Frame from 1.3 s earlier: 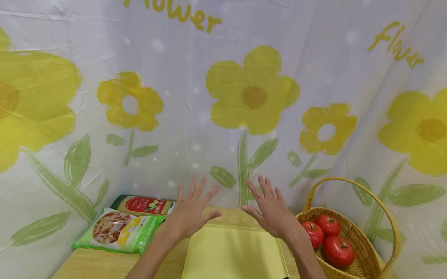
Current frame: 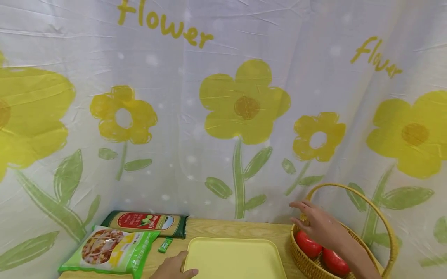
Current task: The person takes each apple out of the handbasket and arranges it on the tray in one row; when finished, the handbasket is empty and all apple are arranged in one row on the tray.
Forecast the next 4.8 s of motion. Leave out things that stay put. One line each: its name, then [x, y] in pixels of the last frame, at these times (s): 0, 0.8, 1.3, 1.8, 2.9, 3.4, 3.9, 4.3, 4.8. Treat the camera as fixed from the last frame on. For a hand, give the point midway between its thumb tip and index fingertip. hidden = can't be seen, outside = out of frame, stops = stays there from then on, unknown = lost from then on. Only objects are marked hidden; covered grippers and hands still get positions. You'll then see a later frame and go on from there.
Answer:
red apple: [307, 243] [307, 243] [307, 243] [307, 243] [308, 239] [309, 239] [308, 240] [308, 239] [308, 231]
right hand: [281, 212] [293, 221] [298, 223] [295, 225] [295, 232] [293, 234] [292, 235] [293, 237] [296, 227]

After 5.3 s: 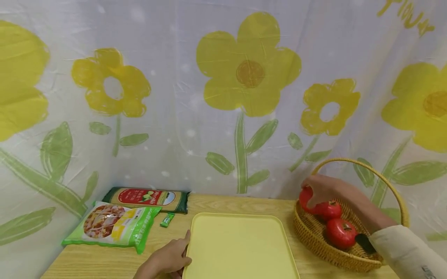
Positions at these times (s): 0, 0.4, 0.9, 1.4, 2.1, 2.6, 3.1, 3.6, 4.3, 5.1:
red apple: [314, 200] [297, 199] [259, 206] [225, 218] [205, 225] stops
right hand: [301, 201] [283, 200] [247, 207] [214, 217] [195, 225] [192, 231] [189, 229] [190, 224] [208, 215] [258, 205]

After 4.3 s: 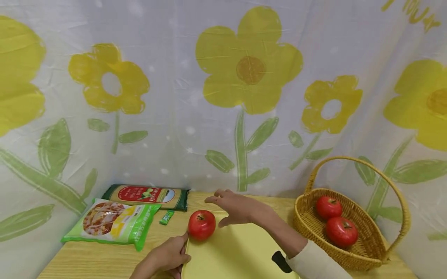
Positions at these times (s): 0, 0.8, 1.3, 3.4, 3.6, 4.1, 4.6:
red apple: [342, 232] [342, 232] [342, 232] hidden [343, 229] [341, 219] [330, 211]
right hand: [208, 213] [258, 203] [290, 203] unknown

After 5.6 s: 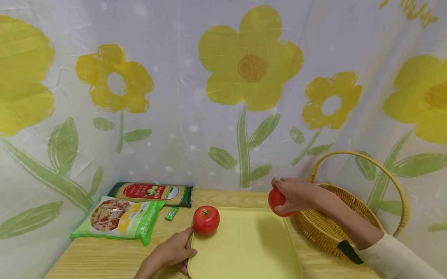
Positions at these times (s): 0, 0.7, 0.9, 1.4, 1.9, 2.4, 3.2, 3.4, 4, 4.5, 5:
red apple: [283, 201] [249, 214] [242, 218] [239, 220] stops
right hand: [267, 199] [237, 220] [232, 222] [229, 223] [228, 223] [228, 223] [233, 215] [236, 213] [250, 205] [265, 194] [278, 192]

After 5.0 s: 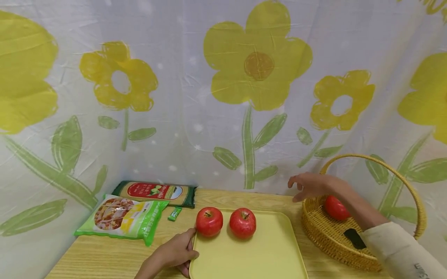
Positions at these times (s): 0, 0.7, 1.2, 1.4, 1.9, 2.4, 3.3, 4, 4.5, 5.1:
red apple: [337, 208] [337, 208] [337, 208] [337, 208] [337, 208] hidden hidden [332, 203] [318, 198] [291, 206]
right hand: [284, 195] [308, 192] [321, 190] [324, 192] [324, 196] unknown

